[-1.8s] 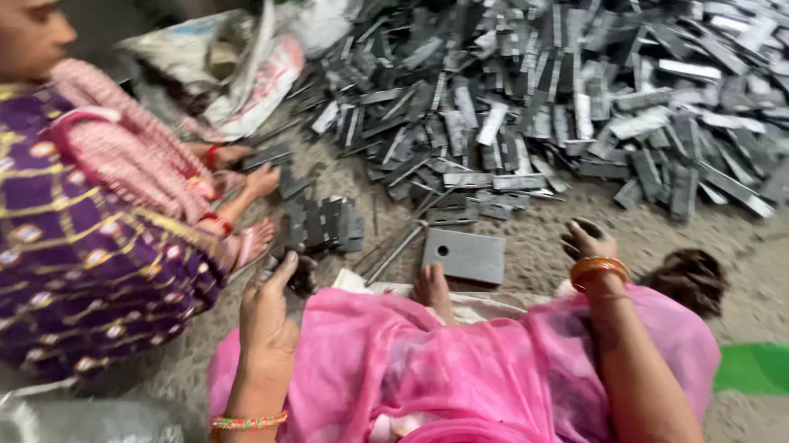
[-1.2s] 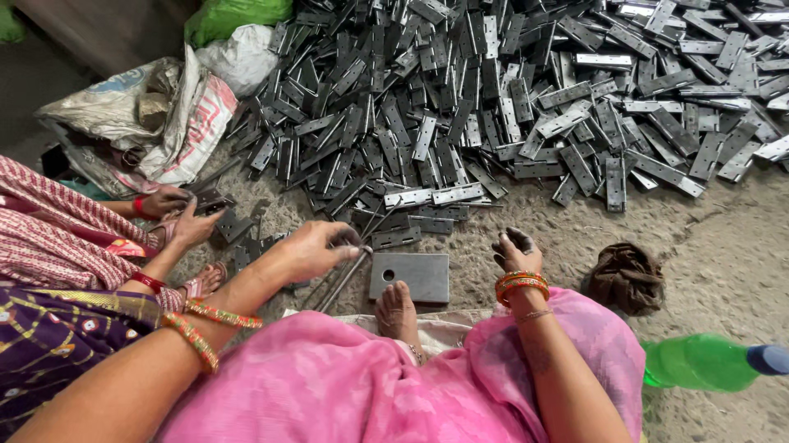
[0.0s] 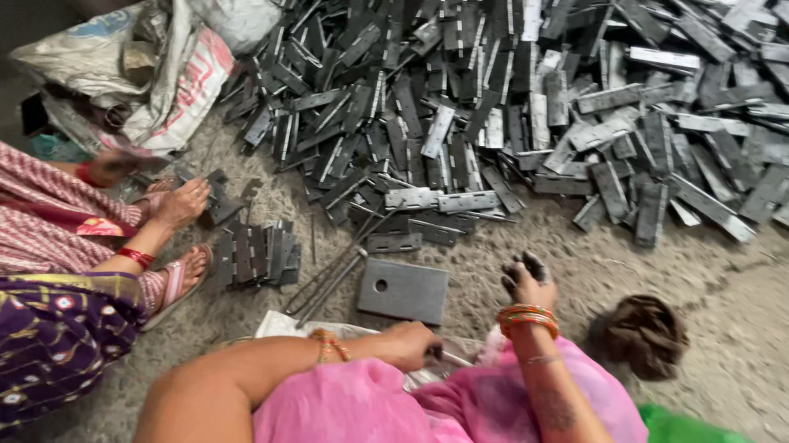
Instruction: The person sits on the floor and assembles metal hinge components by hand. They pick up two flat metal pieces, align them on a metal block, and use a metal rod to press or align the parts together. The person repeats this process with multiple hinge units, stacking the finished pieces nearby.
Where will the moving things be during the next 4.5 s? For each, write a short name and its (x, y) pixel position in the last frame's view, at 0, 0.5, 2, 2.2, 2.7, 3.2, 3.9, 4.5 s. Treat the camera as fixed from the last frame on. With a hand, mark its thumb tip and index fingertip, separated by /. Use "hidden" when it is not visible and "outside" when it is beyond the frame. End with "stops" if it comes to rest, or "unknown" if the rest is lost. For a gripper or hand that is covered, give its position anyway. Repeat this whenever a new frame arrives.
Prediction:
long bent wire loop: (339, 261) (339, 261) (540, 245) (547, 264) (533, 250) stops
steel hinge: (390, 225) (390, 225) (390, 225) (390, 225) (390, 234) (404, 208) (407, 278) (425, 275)
left hand: (422, 356)/(432, 352) (391, 298)/(388, 291) (378, 235)/(378, 218) (381, 228)/(385, 212) (384, 229)/(388, 226) (389, 221)/(393, 198) (394, 288)/(397, 279) (412, 282)/(417, 281)
right hand: (516, 259)/(520, 249) (475, 266)/(478, 257) (544, 253)/(545, 244) (556, 268)/(566, 262) (502, 261)/(515, 245) (455, 280)/(464, 265) (438, 294)/(443, 283) (422, 270)/(431, 263)

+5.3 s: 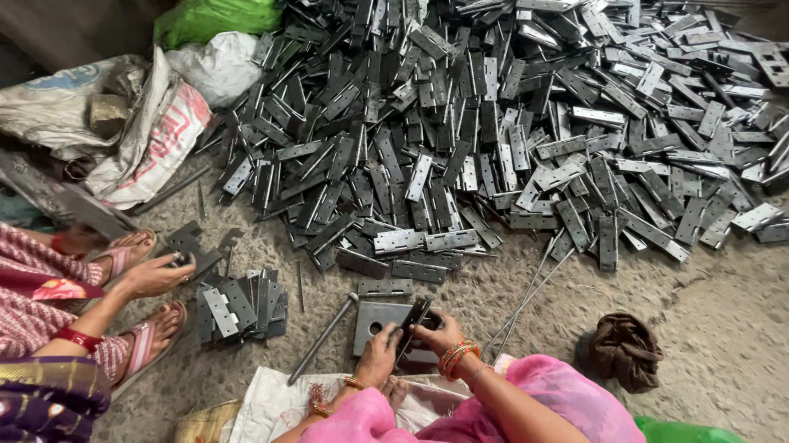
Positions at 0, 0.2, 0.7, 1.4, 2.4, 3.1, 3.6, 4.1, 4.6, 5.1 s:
steel hinge: (413, 322) (416, 330) (410, 338) (413, 352) (434, 336) (427, 337) (425, 335) (426, 333) (428, 329) (425, 352)
steel hinge: (385, 288) (385, 288) (385, 288) (385, 288) (385, 288) (395, 274) (389, 302) (377, 280) (380, 309) (425, 316)
left hand: (400, 332)/(400, 330) (397, 346)/(401, 335) (404, 342)/(406, 335) (408, 355)/(412, 352) (385, 286)/(388, 277) (375, 286)/(383, 277) (365, 320)/(368, 302) (357, 305)/(354, 291) (357, 329)/(357, 317) (403, 338)/(395, 315)
right hand: (414, 327)/(416, 319) (416, 329)/(413, 318) (413, 327)/(408, 323) (421, 341)/(418, 337) (439, 328)/(451, 314) (428, 329)/(439, 309) (427, 326)/(443, 304) (428, 314)/(447, 292) (423, 315)/(437, 291) (407, 310)/(414, 313)

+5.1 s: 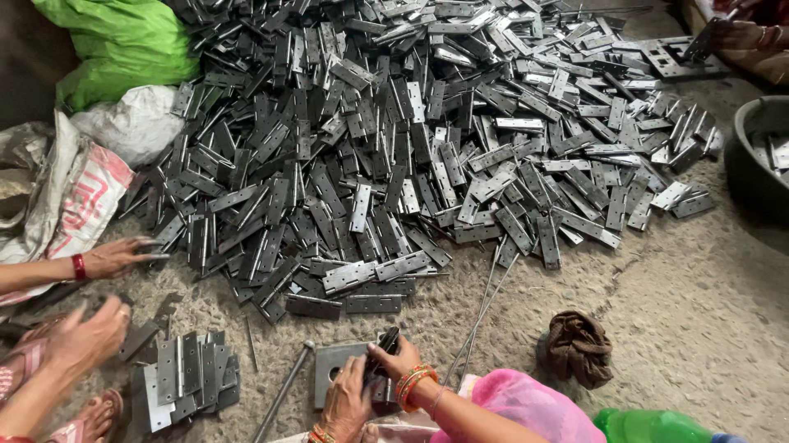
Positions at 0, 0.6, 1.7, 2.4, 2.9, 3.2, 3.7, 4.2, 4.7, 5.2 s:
steel hinge: (388, 388) (388, 388) (388, 388) (389, 367) (390, 368) (390, 367) (393, 370) (411, 363) (411, 365) (407, 380)
steel hinge: (382, 352) (369, 363) (371, 362) (340, 339) (337, 350) (336, 349) (343, 363) (394, 358) (396, 371) (391, 380)
left hand: (369, 376)/(358, 353) (360, 379)/(360, 379) (362, 375)/(366, 373) (336, 348)/(335, 351) (335, 355)/(338, 363) (332, 356)/(337, 359) (341, 374)/(338, 380) (388, 397)/(386, 387) (373, 321)/(379, 310) (398, 318)/(406, 300)
right hand: (370, 345)/(379, 345) (361, 365)/(372, 355) (380, 357)/(380, 354) (390, 354)/(409, 338) (391, 355)/(414, 339) (392, 353)/(413, 336) (410, 354)/(410, 335) (401, 356)/(424, 335) (402, 367)/(420, 339) (398, 369)/(405, 334)

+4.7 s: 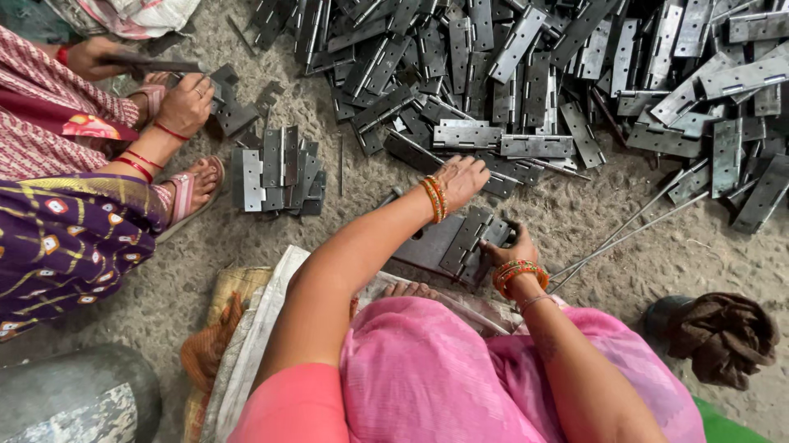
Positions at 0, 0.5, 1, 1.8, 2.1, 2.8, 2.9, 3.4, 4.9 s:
steel hinge: (491, 246) (478, 259) (479, 251) (456, 257) stops
steel hinge: (470, 242) (461, 249) (464, 244) (443, 253) stops
steel hinge: (496, 185) (496, 185) (464, 177) (402, 161) (404, 201) (414, 213) (432, 223) (449, 231) (447, 237)
left hand: (469, 187)/(481, 178) (498, 194)/(515, 178) (464, 188)/(462, 176) (425, 186)/(419, 171) (426, 213)/(423, 201) (433, 230)/(423, 217) (438, 242)/(430, 227) (453, 240)/(449, 237) (450, 245)/(450, 246)
right hand: (479, 243)/(509, 224) (474, 243)/(496, 213) (475, 243)/(493, 212) (429, 240)/(443, 157) outside/(349, 413) (463, 224)/(466, 214) (464, 229)/(464, 225) (476, 228)/(476, 222) (475, 236)/(476, 233)

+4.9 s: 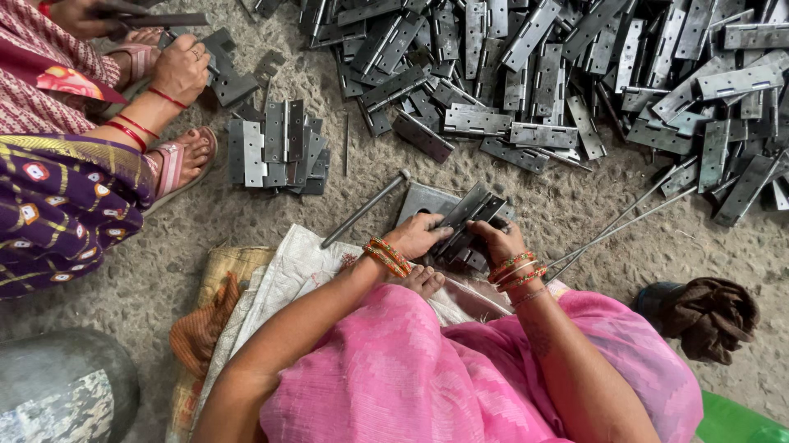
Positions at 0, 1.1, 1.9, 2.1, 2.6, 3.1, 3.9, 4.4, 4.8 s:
steel hinge: (478, 250) (478, 250) (478, 250) (478, 250) (501, 238) (505, 230) (499, 218) (481, 211) (482, 212)
steel hinge: (462, 247) (462, 247) (462, 247) (462, 247) (487, 230) (498, 225) (492, 216) (477, 207) (479, 208)
steel hinge: (466, 219) (448, 149) (422, 196) (430, 198) (468, 208) (478, 220) (471, 215) (468, 201) (469, 202)
left hand: (452, 231)/(451, 232) (433, 178)/(436, 178) (416, 205)/(413, 213) (421, 212)/(414, 212) (449, 230)/(443, 228) (462, 254)/(463, 239) (460, 221)/(464, 198) (382, 205)/(382, 181) (349, 219)/(347, 211)
right hand: (475, 223)/(475, 220) (514, 201)/(531, 197) (509, 209)/(504, 218) (508, 206)/(504, 222) (523, 203)/(504, 225) (472, 225)/(507, 229) (460, 225)/(481, 206) (453, 213)/(462, 196) (454, 214)/(462, 198)

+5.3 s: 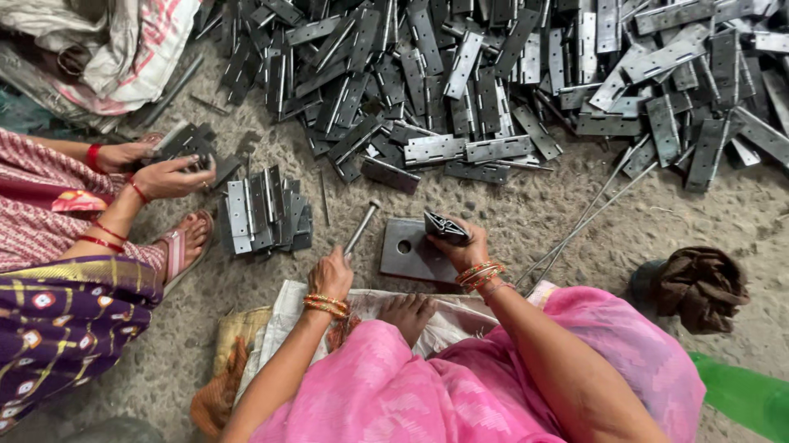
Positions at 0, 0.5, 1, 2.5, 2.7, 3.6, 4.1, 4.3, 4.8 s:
thick metal rod with bolt head: (353, 240) (404, 221) (381, 173) (398, 168) (341, 174) (418, 231) (412, 209) (430, 239) (411, 203)
left hand: (349, 254)/(342, 255) (390, 250)/(387, 236) (363, 219)/(362, 195) (387, 216)/(384, 200) (363, 225)/(361, 200) (405, 252)/(399, 237) (391, 245)/(387, 222) (415, 261)/(408, 245) (394, 238)/(389, 220)

